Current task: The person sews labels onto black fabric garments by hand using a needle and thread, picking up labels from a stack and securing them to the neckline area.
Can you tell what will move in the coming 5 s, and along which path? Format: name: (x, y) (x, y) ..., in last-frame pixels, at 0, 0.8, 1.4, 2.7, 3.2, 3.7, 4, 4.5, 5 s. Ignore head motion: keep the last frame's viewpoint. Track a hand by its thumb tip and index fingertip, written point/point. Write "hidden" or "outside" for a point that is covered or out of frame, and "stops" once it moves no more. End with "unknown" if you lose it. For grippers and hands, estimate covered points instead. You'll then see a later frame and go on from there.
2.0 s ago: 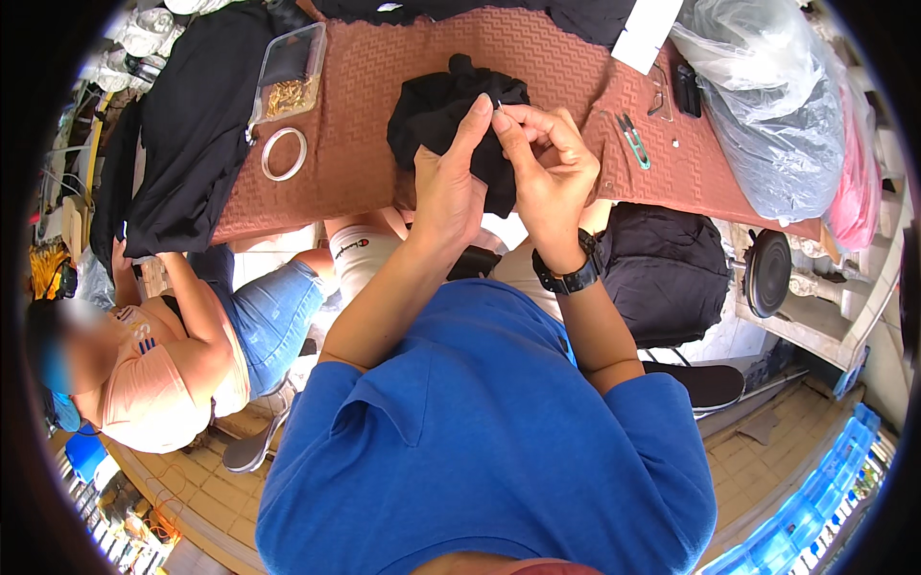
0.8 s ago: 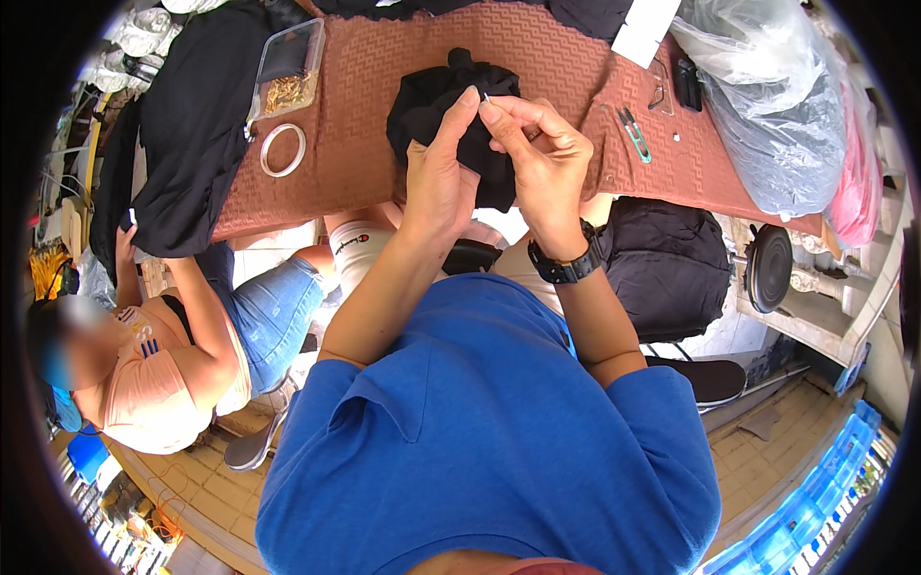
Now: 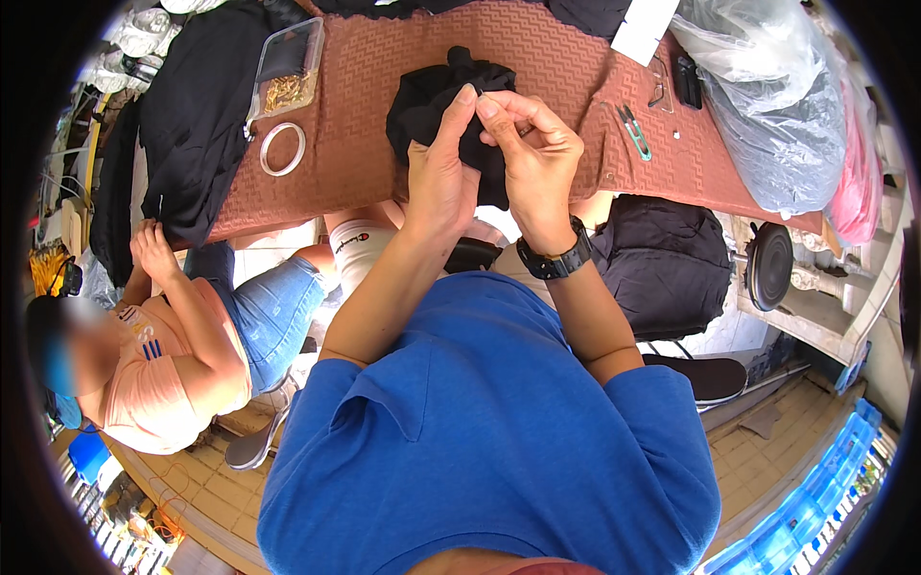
black fabric garment: (442, 116) (439, 118) (448, 119) (447, 124) (447, 126) (456, 128) stops
sewing needle with thread: (479, 93) (474, 88) (476, 88) (471, 92) (488, 95) (507, 114) (529, 98) (555, 85) (591, 69)
left hand: (463, 94)/(479, 93) (458, 93)/(475, 92) (470, 104)/(478, 92) (469, 107)/(480, 97) (484, 104)/(493, 111) (502, 126)/(507, 124) (506, 139)/(509, 136) (504, 144)/(506, 143) (461, 83)/(473, 90)
right hand: (481, 106)/(484, 95) (478, 110)/(499, 89) (493, 106)/(498, 99) (504, 109)/(511, 104) (494, 138)/(504, 125) (511, 119)/(506, 111) (541, 84)/(536, 85) (615, 31)/(606, 31) (604, 62)/(601, 27)

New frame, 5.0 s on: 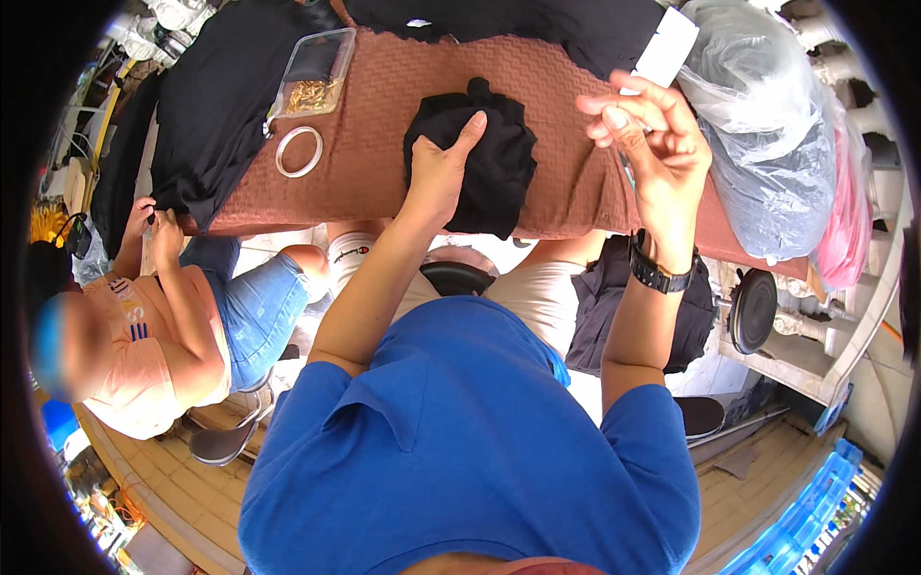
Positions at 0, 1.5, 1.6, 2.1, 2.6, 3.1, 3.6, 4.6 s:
sewing needle with thread: (603, 115) (489, 119) (489, 119) (488, 120) hidden hidden hidden hidden
left hand: (481, 114)/(489, 122) (470, 118)/(485, 122) (472, 120)/(485, 122) (496, 129)/(499, 125) (495, 131)/(497, 125) (491, 125)/(490, 118) (453, 119)/(473, 117) (429, 106)/(452, 109)
right hand: (615, 110)/(617, 77) (514, 133)/(501, 115) (512, 133)/(501, 116) (502, 120)/(527, 111) (504, 124)/(513, 121) (504, 123)/(511, 120) (517, 173)/(520, 125) (498, 116)/(490, 103)

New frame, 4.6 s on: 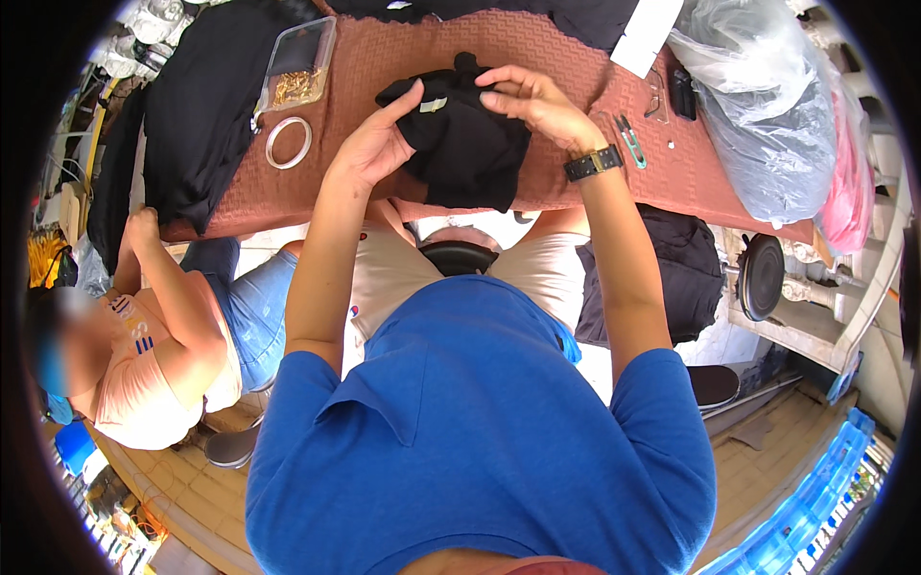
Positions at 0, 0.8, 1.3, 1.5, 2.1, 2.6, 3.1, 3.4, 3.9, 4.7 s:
left hand: (414, 84)/(439, 86) (438, 121)/(439, 122) (456, 163)/(460, 176) (453, 135)/(462, 139) (448, 98)/(464, 99) (456, 99)/(465, 103) (461, 107)/(469, 102) (468, 106)/(475, 97) stops
right hand: (486, 88)/(477, 77) (462, 129)/(469, 122) (423, 247)/(425, 235) (428, 255)/(431, 246) (466, 225)/(467, 221) (482, 134)/(489, 130) (484, 136)/(489, 126) (489, 131)/(493, 120) stops

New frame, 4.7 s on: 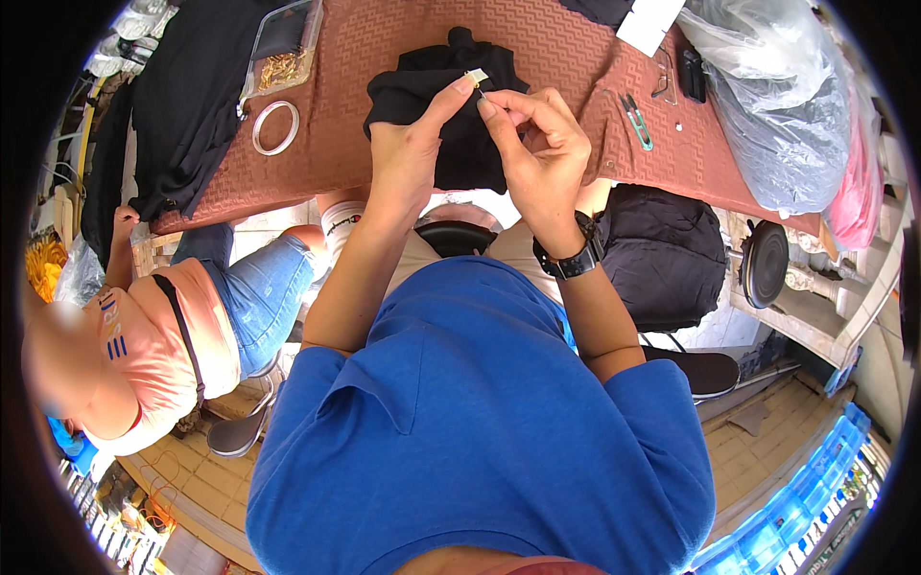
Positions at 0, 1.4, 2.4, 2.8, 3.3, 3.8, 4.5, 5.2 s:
left hand: (463, 81)/(472, 76) (464, 86)/(468, 79) (453, 75)/(449, 72) (448, 74)/(451, 73) (452, 74)/(454, 70) (453, 77)/(455, 80) (467, 84)/(461, 82) (447, 74)/(452, 81)
right hand: (487, 110)/(488, 99) (483, 109)/(489, 101) (507, 78)/(502, 73) (475, 99)/(475, 95) (475, 99)/(476, 93) (474, 95)/(475, 94) (481, 71)/(480, 62) (490, 94)/(486, 86)

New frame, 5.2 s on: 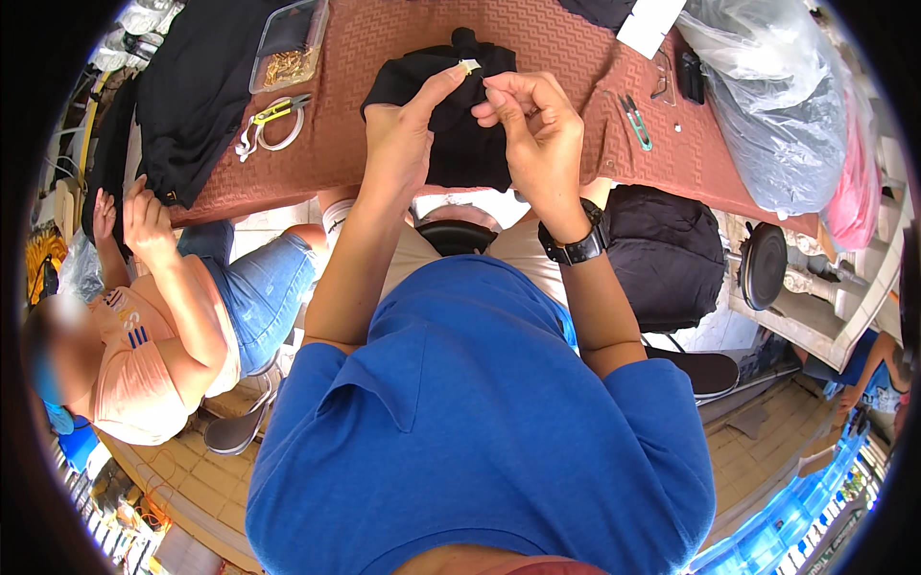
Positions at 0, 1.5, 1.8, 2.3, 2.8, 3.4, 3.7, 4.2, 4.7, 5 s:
right hand: (494, 92)/(489, 84) (485, 93)/(484, 90) (479, 94)/(482, 87) (474, 81)/(470, 67) (545, 16)/(544, 31) (506, 82)/(502, 76) stops

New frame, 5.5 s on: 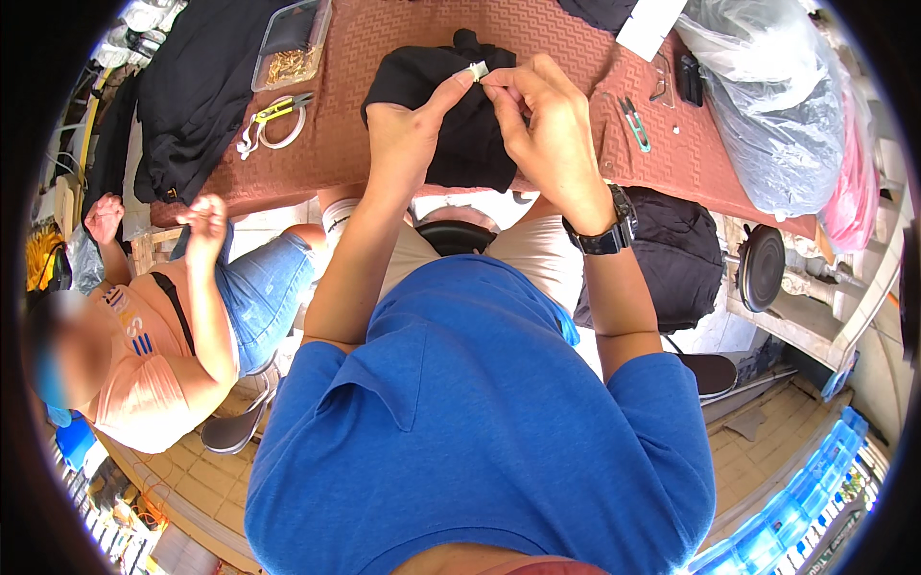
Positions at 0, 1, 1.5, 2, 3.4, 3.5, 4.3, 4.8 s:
black fabric garment: (455, 116) (464, 82) (464, 92) (457, 111) (475, 102) (486, 92) (490, 91) (476, 99)
left hand: (469, 77)/(462, 70) (417, 8)/outside (424, 59)/(453, 72) (443, 100)/(470, 97) (485, 72)/(468, 101) (493, 48)/(486, 70) (504, 79)/(500, 96) (501, 60)/(511, 69)
right hand: (503, 93)/(496, 80) outside (435, 182)/(433, 161) (492, 92)/(498, 82) (405, 174)/(407, 163) (406, 170)/(408, 159) (456, 156)/(460, 149) (497, 117)/(496, 112)

